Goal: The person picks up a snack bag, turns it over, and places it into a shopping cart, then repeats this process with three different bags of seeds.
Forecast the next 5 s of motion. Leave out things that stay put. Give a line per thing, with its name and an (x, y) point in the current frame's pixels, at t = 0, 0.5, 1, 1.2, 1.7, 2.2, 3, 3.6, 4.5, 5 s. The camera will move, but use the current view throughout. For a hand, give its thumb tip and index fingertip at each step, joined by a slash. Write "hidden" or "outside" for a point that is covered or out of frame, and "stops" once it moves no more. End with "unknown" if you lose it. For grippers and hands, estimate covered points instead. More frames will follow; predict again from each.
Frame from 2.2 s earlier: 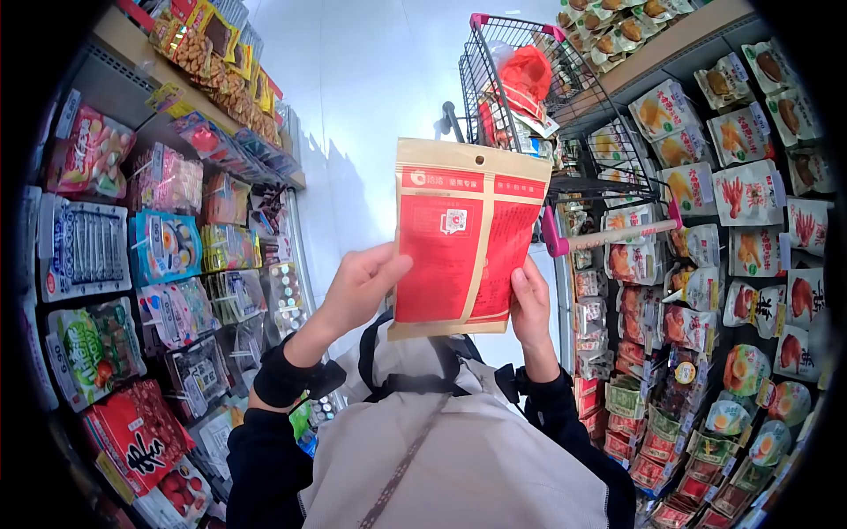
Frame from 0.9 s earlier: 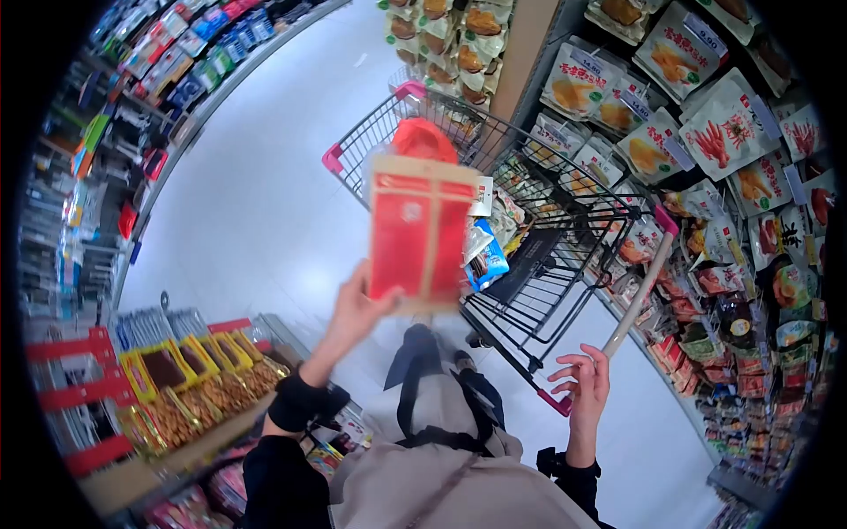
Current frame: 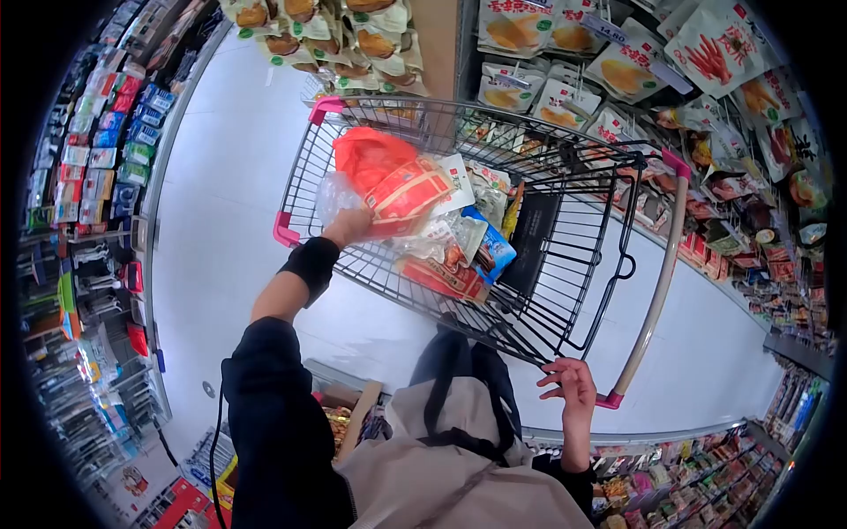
left hand: (366, 227)/(368, 217) (361, 231)/(358, 230) (381, 201)/(379, 185) (401, 213)/(391, 188) (547, 353)/(549, 326) (626, 403)/(641, 383) (643, 386)/(659, 366) (669, 347)/(681, 319) (761, 296)/(764, 283) (749, 298)/(752, 288)
right hand: (570, 369)/(559, 362) (573, 375)/(564, 367) (574, 403)/(568, 392) (587, 417)/(582, 405) (638, 453)/(637, 444) (655, 473)/(654, 467) (694, 430)/(691, 424) (734, 376)/(730, 371) (770, 337)/(768, 334) (758, 316)/(757, 314)

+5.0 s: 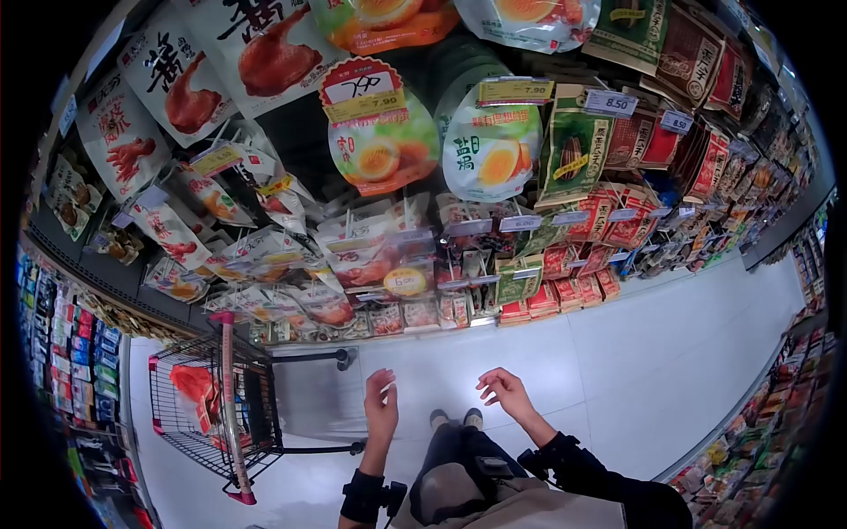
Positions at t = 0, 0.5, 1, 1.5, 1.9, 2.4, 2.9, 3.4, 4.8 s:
packaged chicken drumstick: hidden hidden (466, 236) (465, 255) (488, 304) (538, 370) (544, 381) (547, 361) (515, 366)
left hand: (393, 386)/(387, 372) (383, 373)/(380, 361) (394, 377)/(392, 364) (417, 373)/(415, 363) (448, 371)/(446, 356) (506, 381)/(512, 373) (508, 376)/(514, 374) (513, 365)/(516, 357) (502, 380)/(500, 355)
right hand: (489, 381)/(482, 380) (462, 363)/(456, 360) (474, 227)/(477, 224) (478, 246)/(477, 248) (503, 292)/(498, 292) (564, 345)/(548, 332) (576, 349)/(554, 345) (575, 341)/(560, 330) (584, 388)/(595, 355)

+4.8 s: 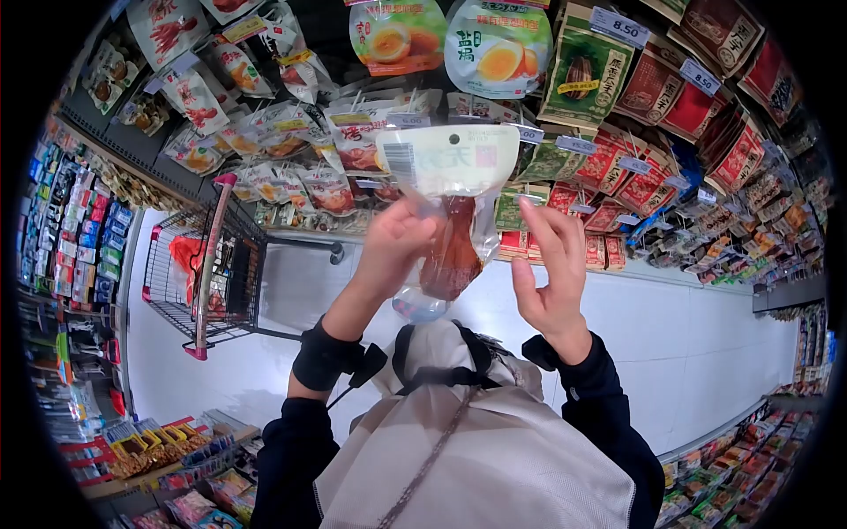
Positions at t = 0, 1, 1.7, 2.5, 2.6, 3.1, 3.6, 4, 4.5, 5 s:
packaged chicken drumstick: (447, 218) (448, 245) (439, 227) (403, 269) (386, 282) (304, 382) (253, 477) (231, 477) (184, 426) (143, 382)
left hand: (428, 224)/(437, 205) (423, 252)/(439, 230) (423, 230)/(432, 214) (387, 276)/(389, 278) (370, 289)/(374, 291) (292, 391)/(297, 389) (247, 485)/(251, 482) (227, 484)/(230, 481) (179, 433)/(181, 432) (140, 387)/(141, 385)

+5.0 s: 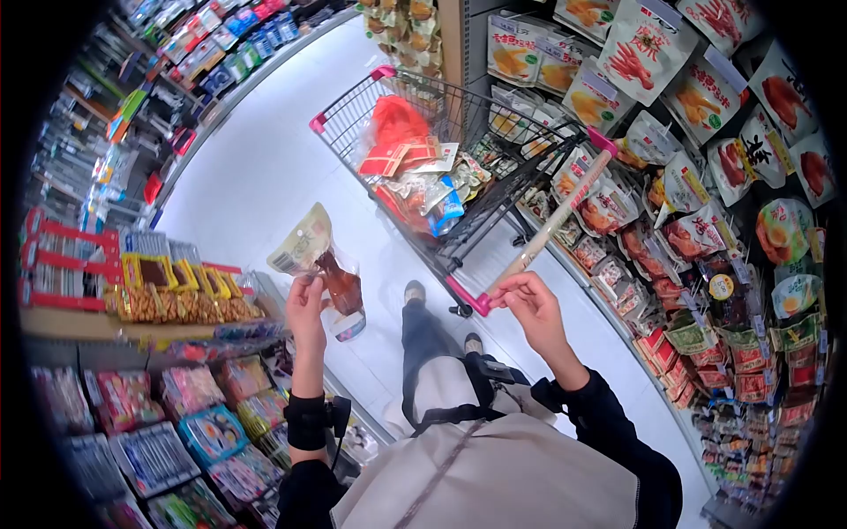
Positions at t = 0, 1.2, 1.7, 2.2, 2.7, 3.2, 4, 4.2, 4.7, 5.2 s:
shopping cart with pink corners: (450, 172) (450, 172) (450, 172) (450, 172) (446, 174) (454, 172) (469, 193) (466, 198) (461, 202) (496, 166)
packaged chicken drumstick: (324, 271) (418, 229) (423, 235) (429, 233) (429, 233) (429, 233) (429, 233) (429, 233) (429, 233) hidden
left hand: (317, 279)/(319, 275) (419, 205)/(422, 206) (430, 205)/(429, 206) (433, 170)/(440, 166) (384, 206)/(387, 196) (392, 219)/(390, 214) (412, 255)/(410, 247) (415, 255)/(414, 247) (414, 251)/(417, 238) (513, 290)/(527, 274)
right hand: (507, 295)/(503, 285) (507, 236)/(509, 231) (512, 242)/(512, 240) (518, 266)/(529, 252) (507, 269)/(525, 250) (520, 288)/(541, 269) (550, 328)/(566, 310) (555, 327)/(570, 309) (555, 328)/(569, 310) (579, 421)/(593, 406)

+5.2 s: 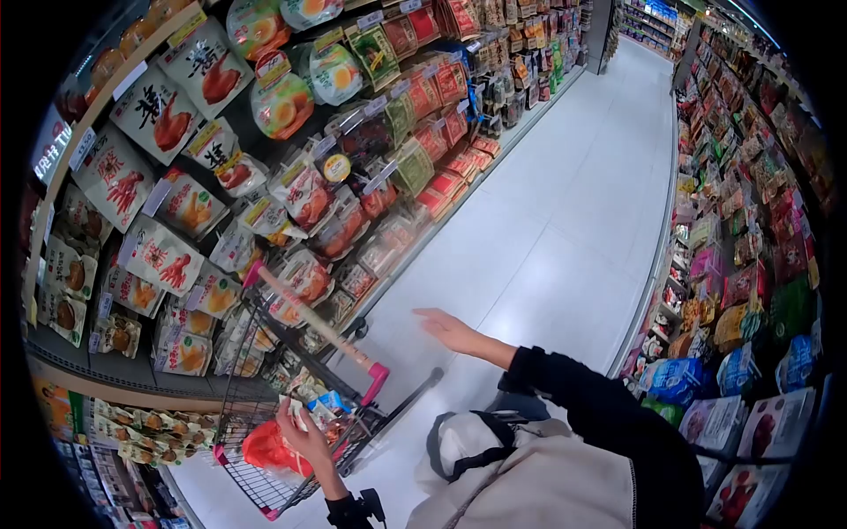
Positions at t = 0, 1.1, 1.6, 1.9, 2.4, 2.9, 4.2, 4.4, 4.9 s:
left hand: (303, 411)/(291, 402) (512, 156)/(508, 149) (551, 76)/(548, 71) (556, 78)/(552, 74) (570, 54)/(567, 51) (540, 55)/(536, 52) outside outside outside
right hand: (425, 326)/(415, 312) (602, 153)/(596, 152) (596, 101)/(591, 101) (596, 91)/(592, 90) (603, 64)/(599, 63) (579, 50)/(576, 50) outside outside outside

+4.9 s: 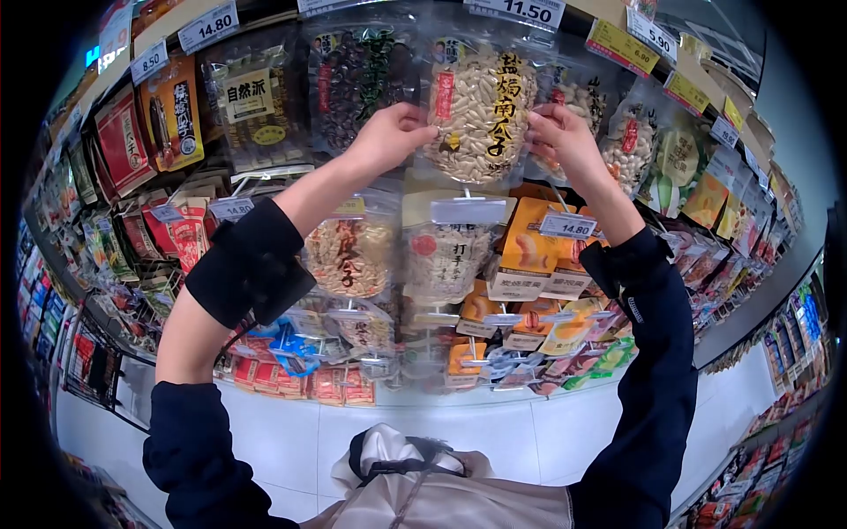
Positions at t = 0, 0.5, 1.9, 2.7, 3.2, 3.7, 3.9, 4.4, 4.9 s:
clear bag of pumpkin seeds: (479, 106) (488, 108) (417, 270) (340, 299) (259, 327) (173, 352) (136, 380) (88, 447) (83, 454)
left hand: (434, 131)/(423, 118) (442, 131)/(434, 106) (378, 330)/(373, 289) (316, 345)/(312, 320) (252, 387)/(241, 360) (167, 413)/(158, 390) (126, 414)/(135, 392) (91, 441)/(100, 447) (83, 444)/(90, 446)
right hand: (532, 113)/(529, 115) (542, 120)/(545, 119) (483, 298)/(487, 289) (419, 365)/(406, 325) (327, 382)/(314, 351) (233, 415)/(222, 382) (189, 466)/(165, 424) (140, 474)/(123, 461) (112, 463)/(98, 450)

